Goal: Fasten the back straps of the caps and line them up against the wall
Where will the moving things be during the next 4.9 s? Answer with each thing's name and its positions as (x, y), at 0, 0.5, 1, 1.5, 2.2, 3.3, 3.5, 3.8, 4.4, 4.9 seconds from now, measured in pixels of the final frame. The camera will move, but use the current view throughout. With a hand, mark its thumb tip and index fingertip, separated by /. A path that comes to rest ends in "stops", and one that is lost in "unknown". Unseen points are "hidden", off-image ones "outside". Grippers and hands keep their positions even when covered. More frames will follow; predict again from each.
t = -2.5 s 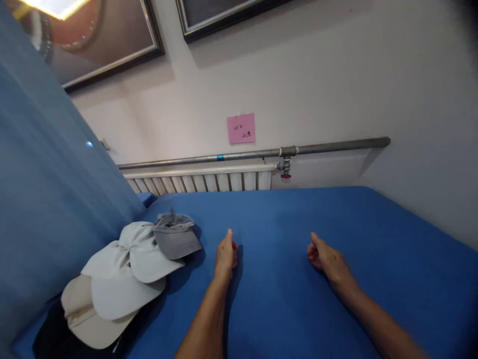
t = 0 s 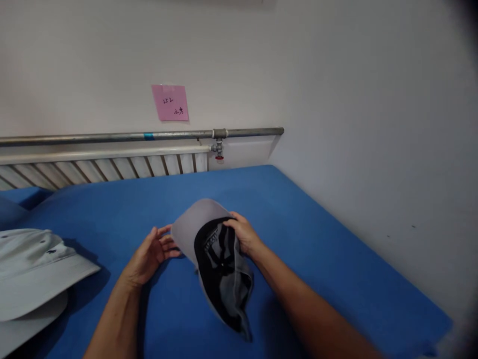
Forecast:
gray baseball cap: (215, 259) (214, 243) (215, 234) (214, 238) (222, 241) (213, 241) stops
left hand: (163, 228)/(176, 228) (189, 245)/(188, 234) (202, 276)/(212, 282) (211, 279)/(216, 277) (216, 243)/(213, 243) (208, 245)/(207, 242) (209, 246)/(207, 244) stops
right hand: (223, 224)/(222, 217) (233, 213)/(235, 205) (208, 268)/(206, 264) (228, 227)/(224, 224) (232, 222)/(227, 220) (217, 240)/(217, 238) (216, 243)/(217, 239) (216, 246)/(216, 242) (214, 249)/(214, 245) (220, 253)/(216, 245)

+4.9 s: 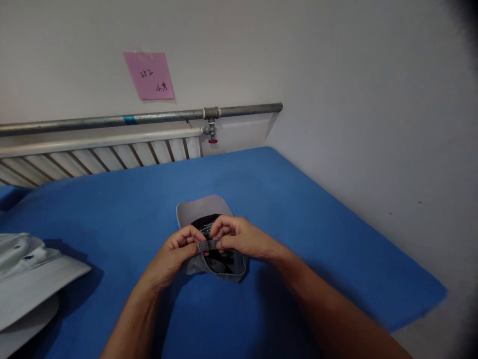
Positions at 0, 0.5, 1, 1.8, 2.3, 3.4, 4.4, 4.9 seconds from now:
left hand: (204, 242)/(203, 241) (207, 244)/(203, 241) (205, 245)/(201, 245) (213, 251)/(200, 247) (206, 255)/(202, 246) (210, 246)/(204, 243) (216, 252)/(211, 248) (214, 253)/(208, 247)
right hand: (217, 245)/(212, 238) (212, 243)/(209, 236) (212, 247)/(210, 238) (207, 253)/(207, 252) (212, 242)/(213, 240) (217, 238)/(213, 240) (217, 242)/(214, 242) (215, 246)/(215, 241)

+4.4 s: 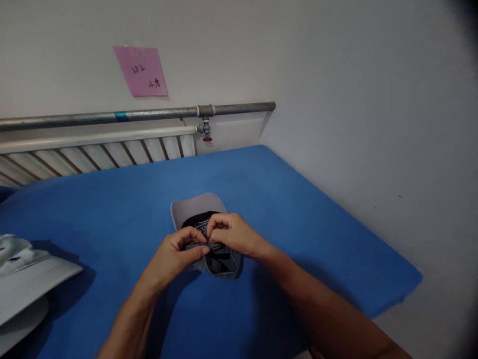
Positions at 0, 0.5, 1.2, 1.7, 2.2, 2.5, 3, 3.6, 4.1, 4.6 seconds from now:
left hand: (211, 247)/(206, 243) (208, 247)/(203, 242) (203, 241)/(195, 238) (200, 241)/(196, 241) (200, 240)/(194, 240) (200, 239)/(193, 240) (196, 245)/(191, 247) (185, 251)/(182, 250) (195, 252)/(198, 251) (197, 251)/(202, 242)
right hand: (212, 237)/(209, 237) (210, 241)/(209, 236) (207, 253)/(203, 241) (205, 249)/(201, 242) (203, 247)/(198, 241) (202, 247)/(198, 241) (203, 252)/(198, 248) (203, 255)/(201, 248) (211, 241)/(201, 235) (212, 245)/(206, 239)

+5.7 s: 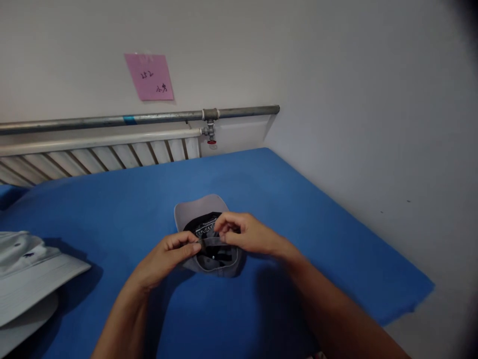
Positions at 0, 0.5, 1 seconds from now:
gray baseball cap: (208, 236) (208, 239) (232, 237)
left hand: (202, 244)/(200, 252) (182, 237)/(190, 231) (209, 260)/(221, 258)
right hand: (222, 237)/(216, 234) (237, 243)/(234, 241) (259, 198)/(259, 199)

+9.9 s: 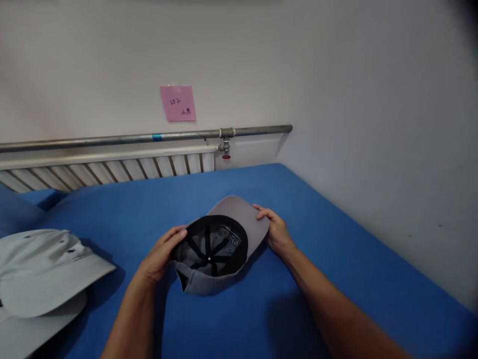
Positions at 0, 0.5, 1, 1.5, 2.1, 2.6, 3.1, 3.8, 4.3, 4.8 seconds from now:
gray baseball cap: (220, 244) (218, 261) (220, 257) (225, 260) (229, 261) (229, 263) (228, 265) (228, 257) (226, 252) (223, 250)
left hand: (187, 230)/(190, 230) (197, 268)/(201, 247) (201, 256)/(200, 240) (208, 256)/(207, 250) (224, 250)/(221, 240) (224, 246)/(220, 238) (222, 252)/(219, 243) (220, 253)/(215, 242) (200, 246)/(196, 242) (182, 249)/(183, 249)

